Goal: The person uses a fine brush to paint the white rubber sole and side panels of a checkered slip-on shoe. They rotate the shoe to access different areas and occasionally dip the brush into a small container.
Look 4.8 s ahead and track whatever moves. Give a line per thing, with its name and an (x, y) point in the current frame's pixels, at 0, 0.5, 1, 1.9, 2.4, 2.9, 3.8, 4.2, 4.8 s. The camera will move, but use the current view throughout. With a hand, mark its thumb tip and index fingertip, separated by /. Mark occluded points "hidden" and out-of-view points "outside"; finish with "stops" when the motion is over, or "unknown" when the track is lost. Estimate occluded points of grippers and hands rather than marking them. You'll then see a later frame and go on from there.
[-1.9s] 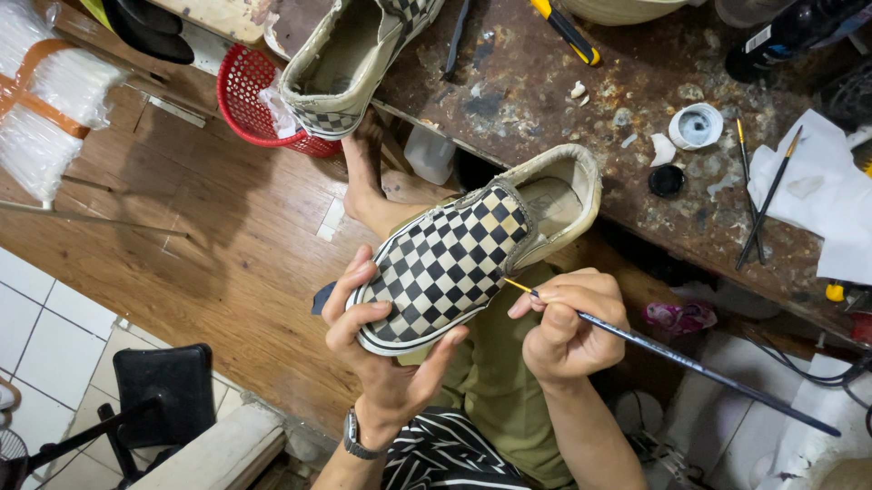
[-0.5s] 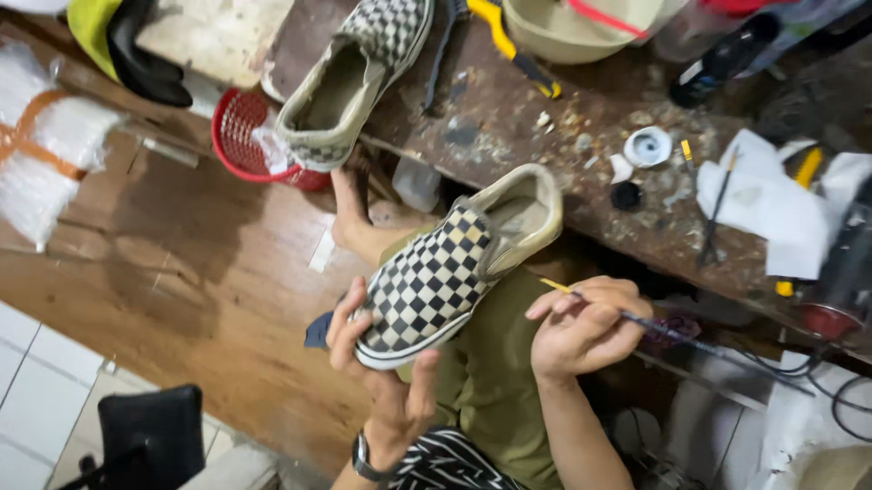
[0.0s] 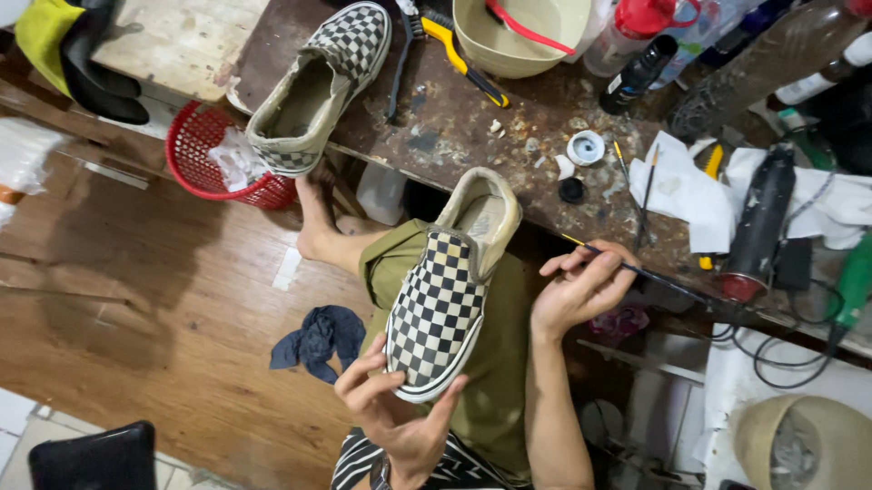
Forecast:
checkered slip-on shoe: (450, 283) (467, 277) (472, 264) (474, 257) (470, 255) (460, 258) stops
long fine paintbrush: (651, 276) (654, 264) (635, 224) (648, 199) (646, 239) (612, 325) (594, 339) stops
left hand: (466, 381)/(397, 373) (504, 379)/(445, 381) (497, 382)/(449, 370) (496, 388)/(423, 274) (506, 386)/(411, 267) (505, 363)/(419, 280) stops
right hand: (613, 256)/(595, 249) (623, 245)/(608, 237) (620, 219)/(612, 201) (607, 196)/(594, 192) (625, 229)/(614, 225) (557, 292)/(572, 295) (527, 297)/(547, 304) (531, 296)/(548, 303) (535, 298)/(553, 306)

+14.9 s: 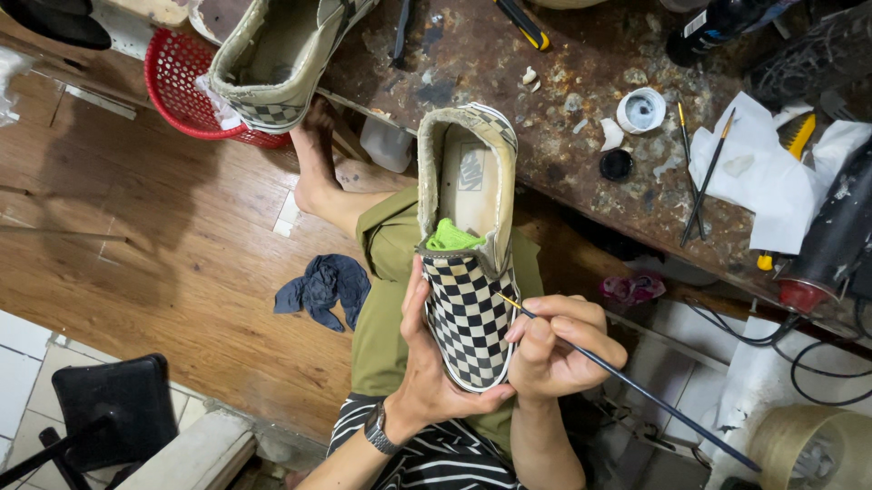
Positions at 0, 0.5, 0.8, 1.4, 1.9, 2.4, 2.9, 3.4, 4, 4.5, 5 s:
long fine paintbrush: (627, 380) (630, 376) (628, 377) (627, 380) (626, 383) (626, 378) (628, 380) (631, 382) (629, 382) (630, 381) (686, 374)
right hand: (546, 323)/(568, 330) (554, 312)/(573, 324) (555, 314)/(572, 325) (552, 318)/(568, 327) (550, 319)/(568, 328) (548, 320)/(567, 327) (549, 315)/(568, 327) (555, 317)/(569, 329) (553, 316)/(573, 331) (554, 315)/(569, 328) (616, 325)/(629, 335)

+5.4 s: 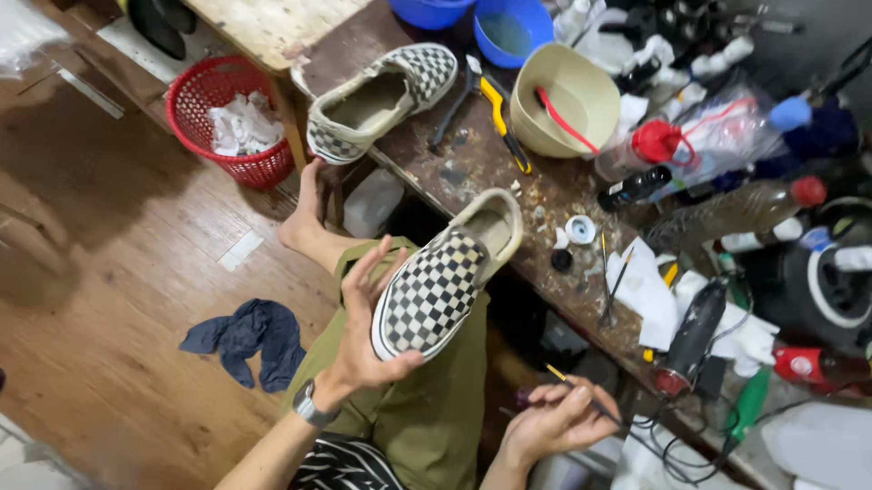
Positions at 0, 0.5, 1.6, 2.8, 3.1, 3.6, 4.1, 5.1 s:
checkered slip-on shoe: (444, 276) (416, 224) (475, 264) (469, 362) (470, 364) (473, 363) (476, 363) (484, 367)
long fine paintbrush: (609, 415) (607, 425) (639, 445) (667, 474) (659, 469) (538, 455) (531, 420) (543, 419)
left hand: (421, 359)/(377, 253) (332, 215)/(347, 189) (444, 136)/(472, 164) (505, 258)/(507, 291) (506, 255)/(509, 294) (505, 256)/(500, 276) (518, 260)/(517, 291) (481, 363)/(504, 265)
right hand: (589, 390)/(596, 396) (590, 405)/(593, 406) (643, 442)/(650, 435) (636, 440)/(640, 441) (631, 440)/(636, 439) (521, 437)/(560, 412) (482, 379)/(568, 378) (495, 384)/(579, 380)

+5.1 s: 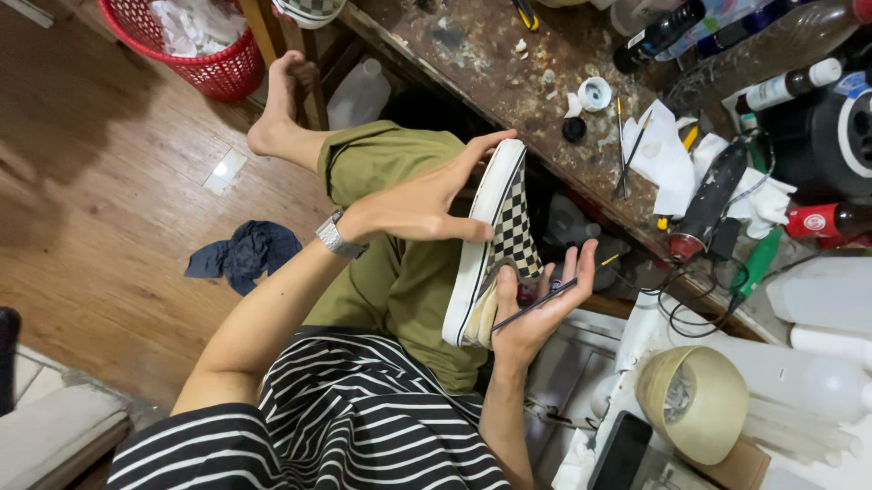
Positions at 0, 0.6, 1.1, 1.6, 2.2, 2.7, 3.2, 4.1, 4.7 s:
checkered slip-on shoe: (493, 245) (489, 246) (468, 240) (475, 259) (487, 279) (485, 285) (475, 270) (480, 248) (473, 245)
long fine paintbrush: (553, 294) (546, 292) (549, 303) (610, 235) (597, 298) (600, 290) (594, 292) (583, 343) (559, 363)
left hand: (493, 236)/(516, 128) (477, 216)/(459, 128) (458, 315)/(432, 240) (423, 282)/(442, 243) (442, 292)/(465, 282) (444, 301)/(469, 294) (415, 267)/(411, 261) (430, 185)/(409, 181) (463, 225)/(442, 220)
right hand: (504, 264)/(590, 254) (503, 264)/(587, 247) (532, 283)/(577, 245) (606, 224)/(624, 188) (593, 265)/(617, 233) (589, 269)/(616, 235) (582, 271)/(605, 234) (578, 331)/(617, 307) (540, 345)/(585, 338)

